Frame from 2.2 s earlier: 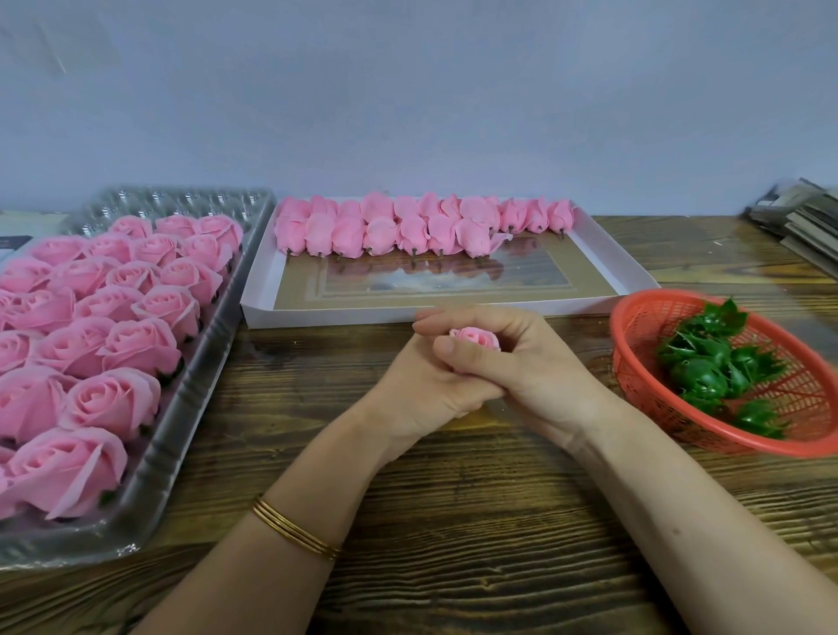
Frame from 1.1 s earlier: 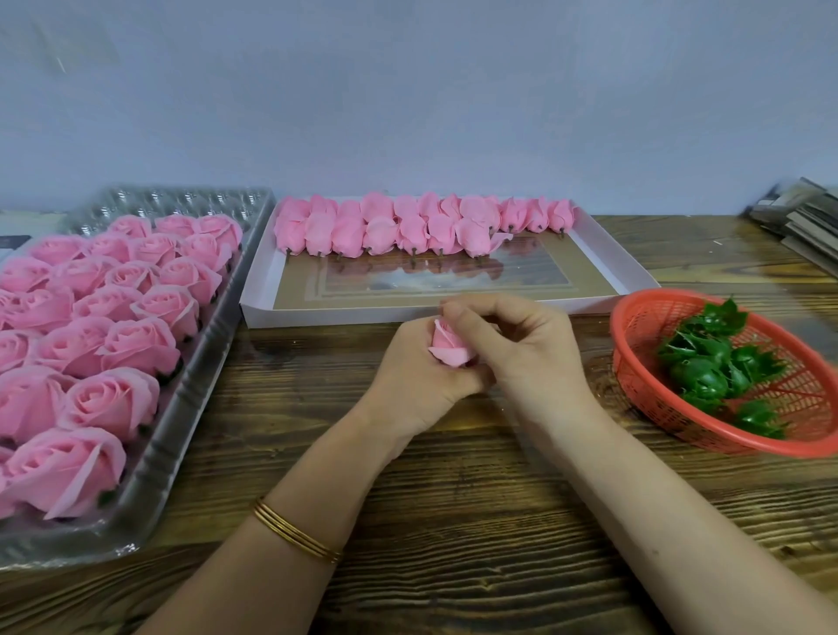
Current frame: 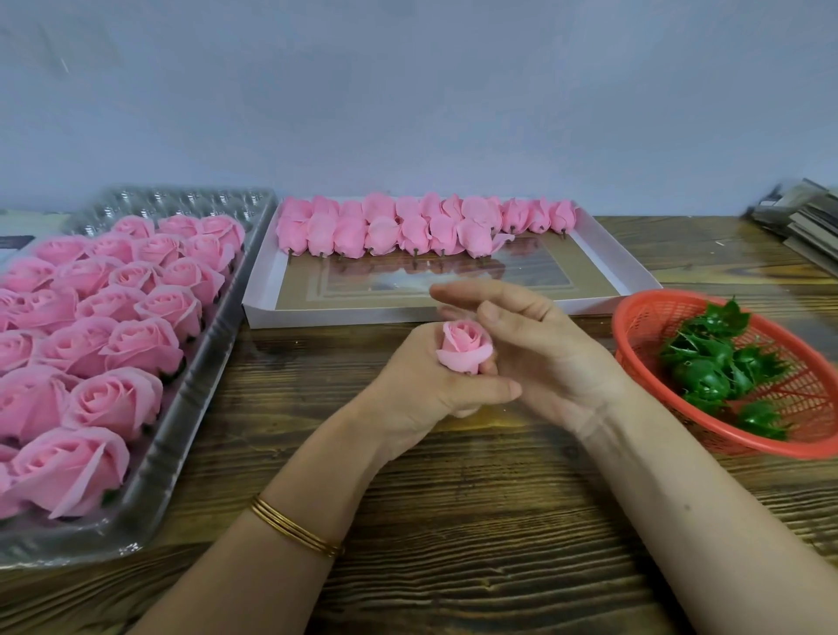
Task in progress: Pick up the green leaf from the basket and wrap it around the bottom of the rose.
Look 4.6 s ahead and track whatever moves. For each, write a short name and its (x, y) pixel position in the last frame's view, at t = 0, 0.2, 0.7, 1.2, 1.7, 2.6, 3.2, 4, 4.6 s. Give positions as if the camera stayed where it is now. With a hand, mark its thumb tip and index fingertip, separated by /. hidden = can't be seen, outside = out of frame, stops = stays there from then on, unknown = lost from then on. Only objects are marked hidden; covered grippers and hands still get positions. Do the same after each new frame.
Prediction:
pink rose with green base: (463, 347) (462, 354) (467, 344) (469, 351) (458, 349) (470, 357) (464, 349) (434, 323) (420, 313)
left hand: (518, 394)/(485, 386) (520, 409)/(490, 388) (516, 406)/(498, 388) (517, 413)/(509, 382) (514, 399)/(490, 391) (522, 417)/(513, 390) (513, 406)/(496, 376) (489, 348)/(474, 354) (482, 328)/(469, 328)
right hand: (485, 315)/(442, 294) (457, 339)/(430, 325) (438, 369)/(416, 338) (446, 373)/(444, 355) (454, 327)/(418, 305) (454, 329)/(431, 322) (441, 362)/(437, 343) (493, 333)/(454, 301) (429, 370)/(414, 332)

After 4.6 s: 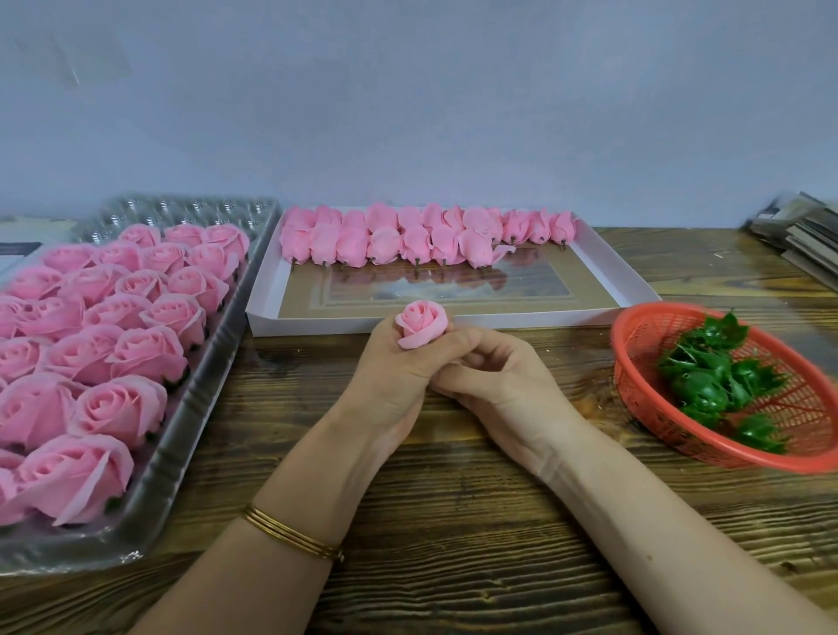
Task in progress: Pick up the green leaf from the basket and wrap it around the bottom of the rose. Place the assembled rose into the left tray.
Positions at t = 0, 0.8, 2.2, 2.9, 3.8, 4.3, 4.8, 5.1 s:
pink rose with green base: (422, 323) (436, 329) hidden (73, 177) hidden hidden hidden (118, 223)
left hand: (483, 339)/(470, 340) (489, 322)/(460, 278) (317, 226)/(314, 226) (66, 162)/(59, 177) (104, 242)/(114, 241) unknown
right hand: (430, 380)/(415, 342) (430, 373)/(423, 338) (395, 372)/(397, 356) (377, 358)/(374, 344) stops

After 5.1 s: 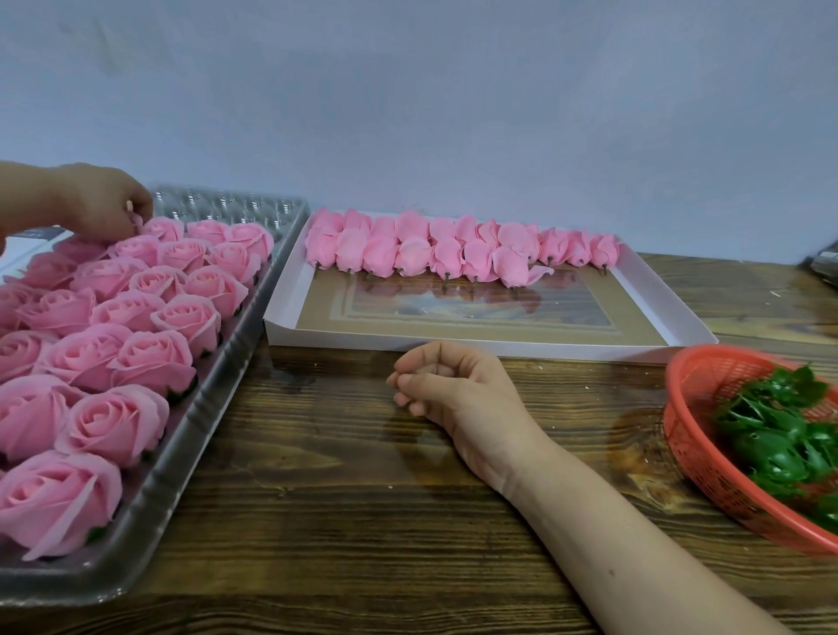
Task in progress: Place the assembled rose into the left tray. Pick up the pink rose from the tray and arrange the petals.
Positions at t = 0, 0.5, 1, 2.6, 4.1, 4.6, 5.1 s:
pink rose with green base: (134, 217) hidden hidden (117, 225) stops
right hand: (396, 386)/(393, 370) (396, 385)/(391, 370) (396, 386)/(393, 371) (396, 385)/(395, 370) (540, 257)/(545, 253) (505, 269)/(517, 281) (515, 263)/(524, 276)

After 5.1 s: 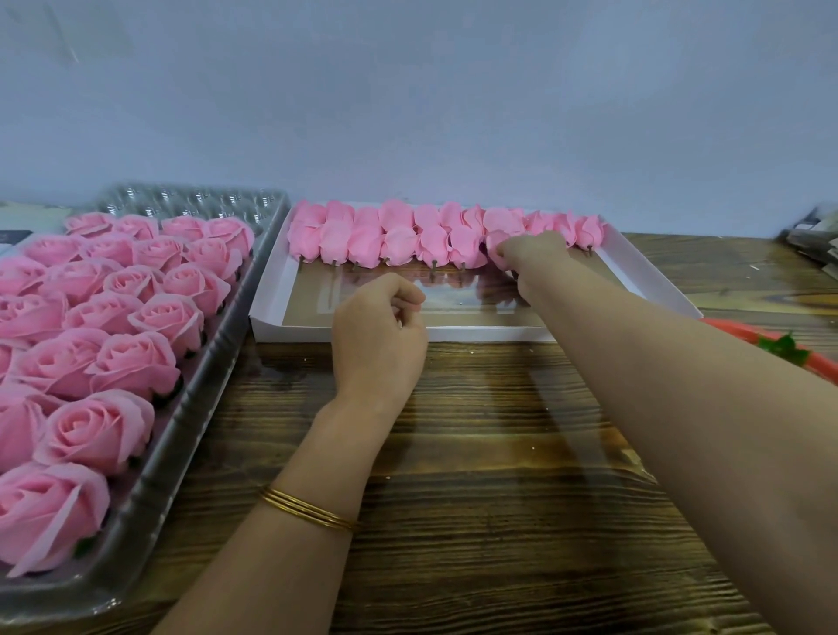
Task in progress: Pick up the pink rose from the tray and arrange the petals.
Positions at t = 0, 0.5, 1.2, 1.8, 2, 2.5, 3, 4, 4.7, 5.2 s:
pink rose bud: (498, 249) (498, 221) (484, 284) (464, 305) (461, 307) (454, 312) (451, 310) (466, 323) (455, 315) (481, 344)
left hand: (403, 306)/(427, 298) (411, 302)/(429, 283) (498, 304)/(510, 305) (494, 312)/(496, 314) (498, 311)/(496, 313) (476, 306)/(480, 307) (477, 310)/(482, 305) (495, 324)/(503, 323) (493, 328)/(481, 323) (516, 356)/(507, 341)
right hand: (502, 249)/(512, 261) (487, 232)/(500, 232) (471, 300)/(469, 310) (467, 332)/(472, 312) (466, 331)/(470, 309) (444, 352)/(466, 318) (442, 352)/(468, 327) (473, 336)/(493, 335) (484, 339)/(491, 315) (475, 328)/(495, 313)

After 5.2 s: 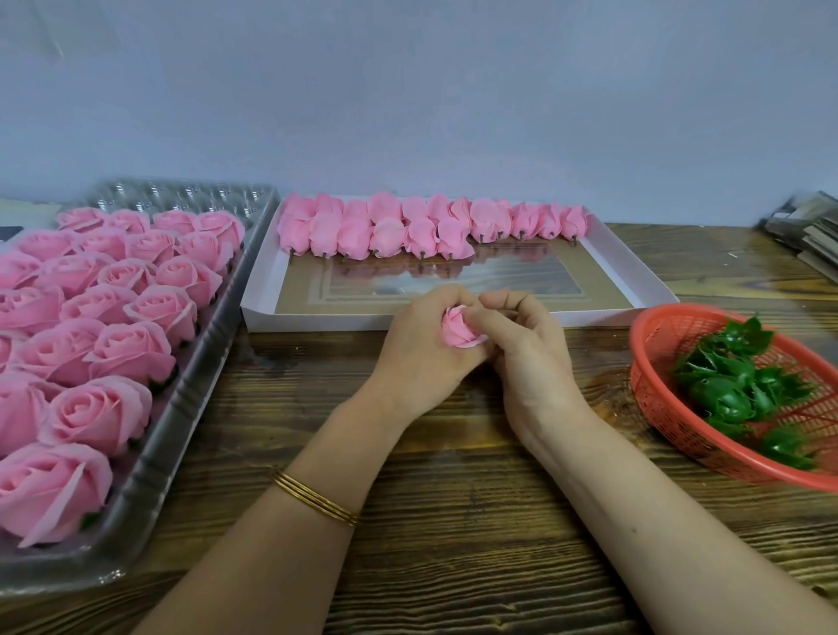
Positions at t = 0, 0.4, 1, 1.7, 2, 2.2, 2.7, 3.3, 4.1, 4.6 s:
pink rose bud: (461, 327) (432, 298) (440, 299) (436, 299) (438, 301) (445, 306) (448, 319) (448, 320) (427, 297) (429, 296)
left hand: (498, 340)/(489, 325) (470, 295)/(462, 288) (483, 303)/(470, 290) (485, 305)/(478, 287) (480, 305)/(475, 290) (479, 309)/(473, 288) (492, 329)/(486, 306) (479, 326)/(485, 313) (471, 289)/(459, 280) (483, 295)/(482, 285)
right hand: (459, 314)/(478, 300) (465, 345)/(460, 316) (424, 347)/(436, 320) (423, 352)/(429, 329) (454, 361)/(434, 342) (479, 312)/(465, 302) (449, 308)/(460, 319) (447, 315)/(442, 314) (422, 353)/(443, 334) (418, 359)/(425, 336)

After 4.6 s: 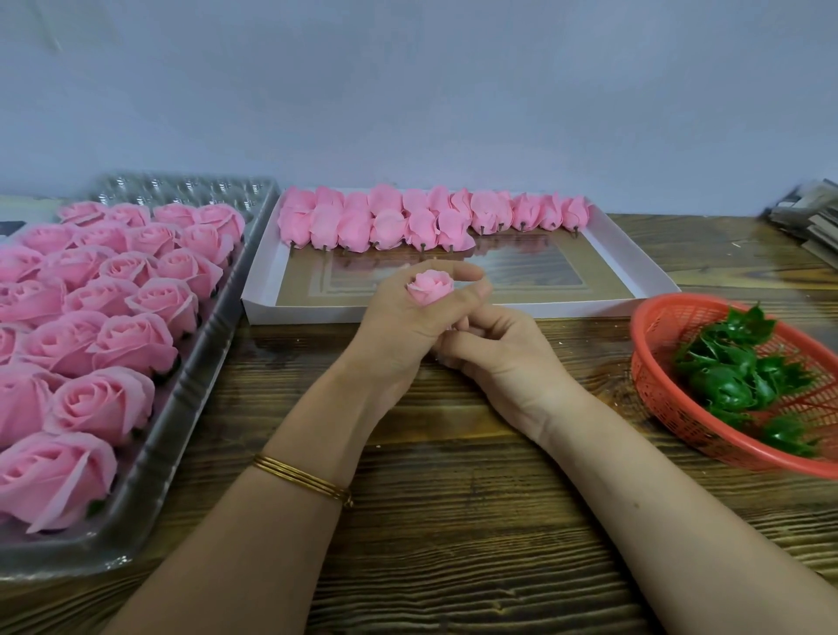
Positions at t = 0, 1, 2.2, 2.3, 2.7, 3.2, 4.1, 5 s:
pink rose bud: (429, 287) (433, 292) (447, 309) (446, 310) (444, 315) (420, 289) (432, 296) (426, 292)
left hand: (484, 285)/(483, 276) (481, 291)/(473, 281) (487, 317)/(482, 293) (488, 319)/(483, 294) (482, 324)/(481, 302) (472, 281)/(455, 276) (490, 298)/(486, 284) (480, 288)/(478, 287)
right hand: (419, 349)/(426, 327) (418, 348)/(425, 309) (456, 300)/(458, 302) (457, 304)/(459, 306) (443, 309)/(447, 304) (433, 353)/(435, 322) (425, 354)/(419, 330) (426, 343)/(418, 322)

